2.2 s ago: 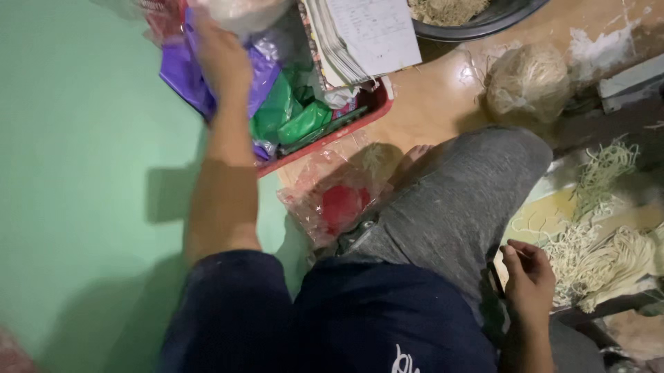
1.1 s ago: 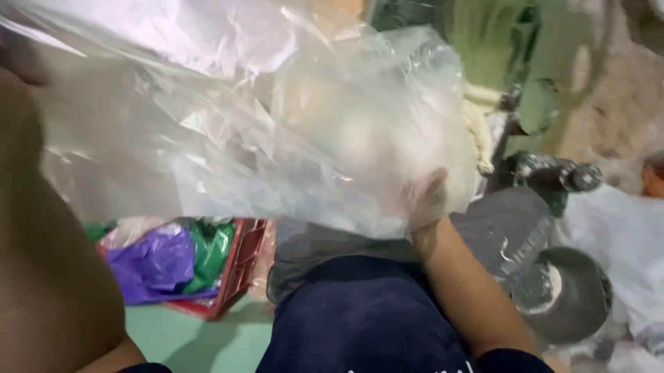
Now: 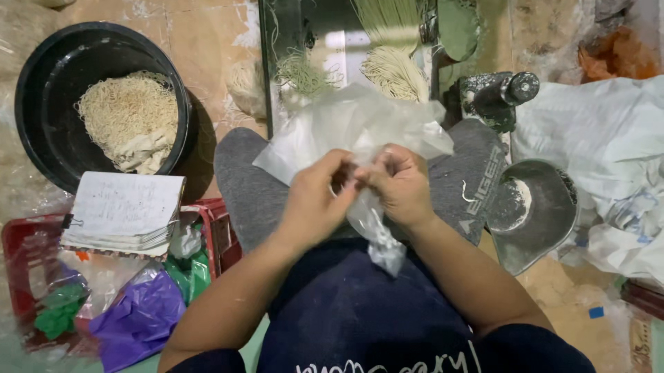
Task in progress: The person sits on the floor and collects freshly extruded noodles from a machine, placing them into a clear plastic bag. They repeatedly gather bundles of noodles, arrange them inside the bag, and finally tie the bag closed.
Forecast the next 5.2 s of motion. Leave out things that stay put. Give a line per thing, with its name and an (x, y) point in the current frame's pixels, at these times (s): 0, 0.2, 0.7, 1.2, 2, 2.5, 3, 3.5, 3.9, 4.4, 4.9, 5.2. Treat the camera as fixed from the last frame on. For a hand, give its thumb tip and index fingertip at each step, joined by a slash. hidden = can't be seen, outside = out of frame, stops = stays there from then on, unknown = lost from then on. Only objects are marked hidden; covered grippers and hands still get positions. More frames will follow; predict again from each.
clear plastic bag: (358, 135) (358, 139) (340, 144) (346, 169) (245, 135) (285, 155) (327, 122) (349, 155) (361, 171) (394, 167) (387, 172) (356, 195)
bundle of long fresh noodles: (394, 70) (394, 70) (394, 70) (394, 70) (394, 70) (394, 70) (394, 70) (394, 70) (394, 70) (394, 70) (401, 74) (382, 81)
left hand: (360, 184)/(357, 165) (265, 133)/(267, 118) (259, 126)/(270, 106) (255, 177)/(251, 197) (123, 123)/(51, 128) (175, 172)/outside (397, 207)/(409, 176) (428, 157)/(426, 158) (429, 195)/(421, 194) (410, 88)/(419, 56) (412, 108)/(420, 100) (385, 138)/(379, 127)
right hand: (351, 164)/(373, 173) (411, 159)/(428, 173) (414, 131)/(419, 125) (411, 170)/(432, 175) (391, 181)/(396, 191) (372, 190)/(367, 182) (488, 209)/(451, 231) (444, 112)/(501, 52) (475, 90)/(464, 79) (406, 127)/(414, 127) (411, 118)/(398, 125) (387, 64)/(361, 52)

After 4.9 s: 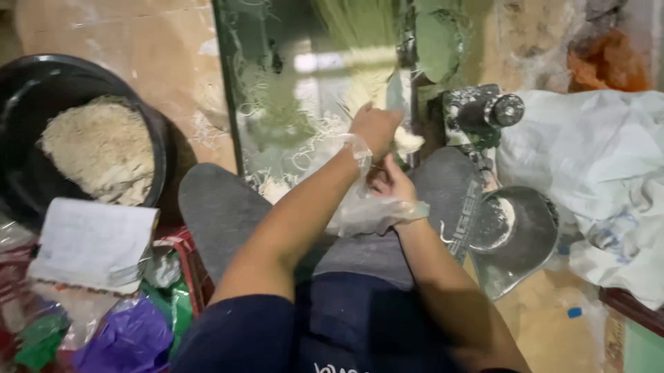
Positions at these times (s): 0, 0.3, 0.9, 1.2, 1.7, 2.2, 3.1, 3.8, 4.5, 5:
clear plastic bag: (363, 207) (320, 273) (280, 233) (309, 275) (334, 228) (301, 229) (331, 263) (313, 248) (321, 220) (313, 258)
bundle of long fresh noodles: (379, 93) (350, 131) (327, 115) (285, 152) (336, 117) (327, 148) (361, 163) (272, 166) (353, 154) (289, 155)
left hand: (390, 136)/(398, 126) (347, 220)/(339, 208) (265, 224)/(274, 178) (183, 143)/(259, 143) (361, 150)/(343, 128) (282, 208)/(279, 180) (342, 245)/(351, 204) (177, 154)/(237, 141) (294, 207)/(304, 181) (218, 156)/(305, 119)
right hand: (387, 154)/(374, 157) (351, 122)/(322, 106) (308, 126)/(322, 154) (289, 229)/(289, 210) (371, 127)/(358, 175) (339, 119)/(337, 139) (416, 112)/(345, 109) (304, 234)/(307, 214) (412, 109)/(385, 108) (280, 225)/(282, 201)

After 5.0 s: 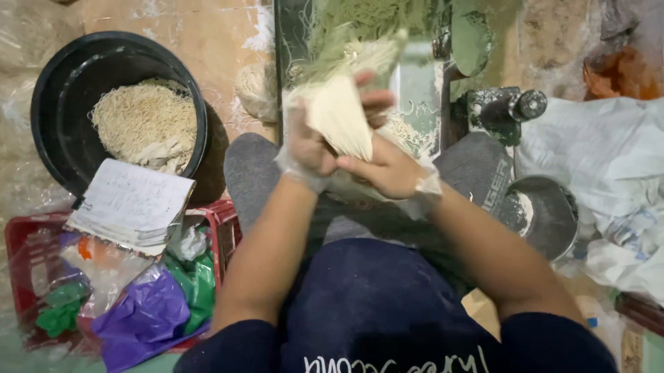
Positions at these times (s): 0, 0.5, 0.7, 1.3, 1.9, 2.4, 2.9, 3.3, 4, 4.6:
clear plastic bag: (363, 197) (379, 182) (370, 193) (358, 188) (366, 179) (365, 177) (375, 184) (372, 189) (372, 180) (370, 185)
bundle of long fresh noodles: (340, 114) (371, 96) (404, 125) (335, 114) (406, 111) (381, 92) (351, 136) (408, 139) (344, 126) (416, 134)
left hand: (297, 89)/(367, 70) (387, 113)/(381, 129) (383, 187)/(387, 169) (294, 94)/(367, 91) (421, 175)/(413, 164) (374, 134)/(372, 112) (330, 104)/(321, 101) (382, 192)/(394, 147) (298, 79)/(316, 85) (398, 205)/(394, 158)
right hand: (336, 166)/(336, 148) (377, 151)/(375, 124) (441, 81)/(391, 77) (332, 163)/(332, 136) (437, 88)/(374, 79) (365, 99)/(362, 113) (393, 168)/(381, 147) (463, 70)/(417, 62) (372, 172)/(368, 142) (458, 81)/(408, 66)

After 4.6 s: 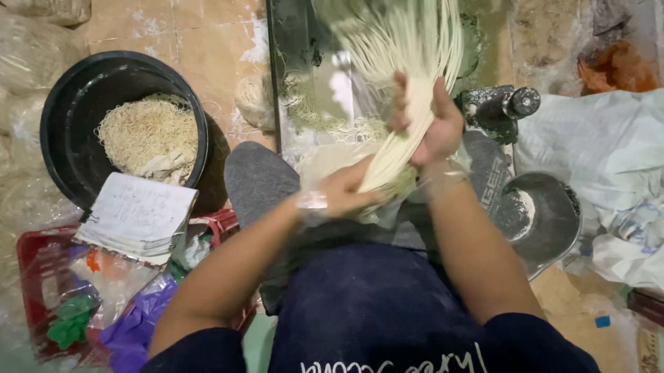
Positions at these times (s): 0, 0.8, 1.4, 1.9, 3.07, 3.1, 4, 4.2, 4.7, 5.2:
clear plastic bag: (363, 186) (361, 178) (369, 171) (379, 178) (363, 169) (363, 169) (362, 171) (363, 171) (367, 178) (372, 182)
bundle of long fresh noodles: (405, 135) (355, 112) (352, 140) (347, 130) (345, 144) (345, 144) (342, 145) (343, 144) (337, 117) (410, 119)
left hand: (390, 204)/(386, 159) (322, 38)/(339, 29) (332, 148)/(318, 139) (337, 136)/(315, 164) (335, 159)/(324, 149) (340, 157)/(328, 148) (338, 154)/(330, 149) (334, 155)/(324, 151) (349, 82)/(347, 88) (377, 174)/(390, 144)
right hand: (443, 82)/(394, 71) (381, 164)/(383, 166) (406, 171)/(404, 154) (426, 184)/(406, 164) (380, 172)/(373, 142) (384, 173)/(374, 143) (374, 168)/(373, 150) (375, 164)/(373, 151) (395, 125)/(365, 127) (488, 54)/(405, 44)

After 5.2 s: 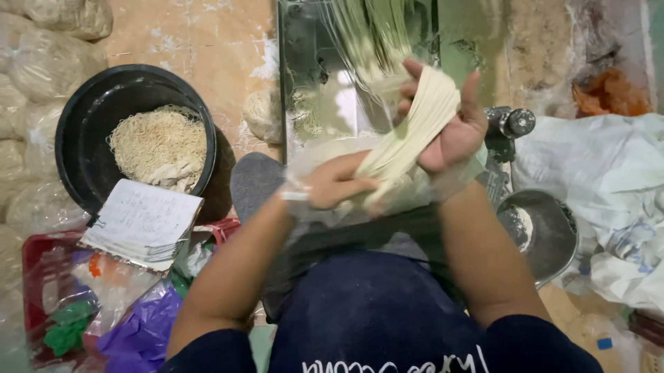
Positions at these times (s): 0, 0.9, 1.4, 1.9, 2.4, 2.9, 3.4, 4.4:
clear plastic bag: (373, 192) (361, 198) (372, 185) (373, 183) (368, 178) (368, 179) (368, 179) (372, 186)
bundle of long fresh noodles: (410, 135) (356, 118) (343, 126) (359, 157) (352, 155) (350, 156) (349, 154) (346, 126)
left hand: (379, 185)/(391, 157) (265, 97)/(388, 80) (273, 88)/(307, 61) (363, 160)/(351, 147) (352, 159)/(345, 145) (343, 160)/(340, 145) (342, 159)/(336, 146) (355, 111)/(358, 106)
right hand: (480, 78)/(406, 68) (351, 162)/(365, 176) (413, 168)/(420, 179) (409, 182)/(414, 174) (368, 183)/(380, 155) (369, 181)/(379, 157) (372, 181)/(379, 160) (493, 100)/(376, 112)

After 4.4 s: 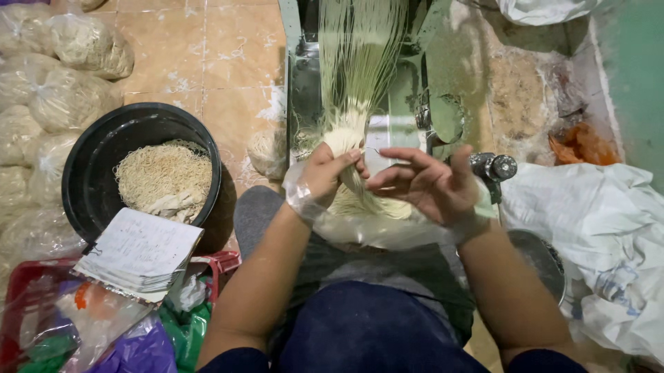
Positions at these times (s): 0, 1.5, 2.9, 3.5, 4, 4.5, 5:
clear plastic bag: (373, 220) (367, 217) (386, 205) (361, 203) (362, 205) (363, 213) (376, 203)
bundle of long fresh noodles: (351, 166) (333, 163) (364, 183) (398, 169) (379, 172) (363, 148) (356, 171)
left hand: (359, 153)/(361, 150) (271, 128)/(309, 114) (359, 204)/(357, 190) (389, 220)/(386, 219) (314, 192)/(333, 167) (325, 121)/(375, 116) (349, 140)/(354, 134)
right hand: (476, 149)/(379, 155) (375, 200)/(375, 195) (410, 239)/(396, 215) (428, 136)/(389, 123) (408, 131)/(401, 136) (361, 181)/(361, 153) (416, 209)/(413, 202)

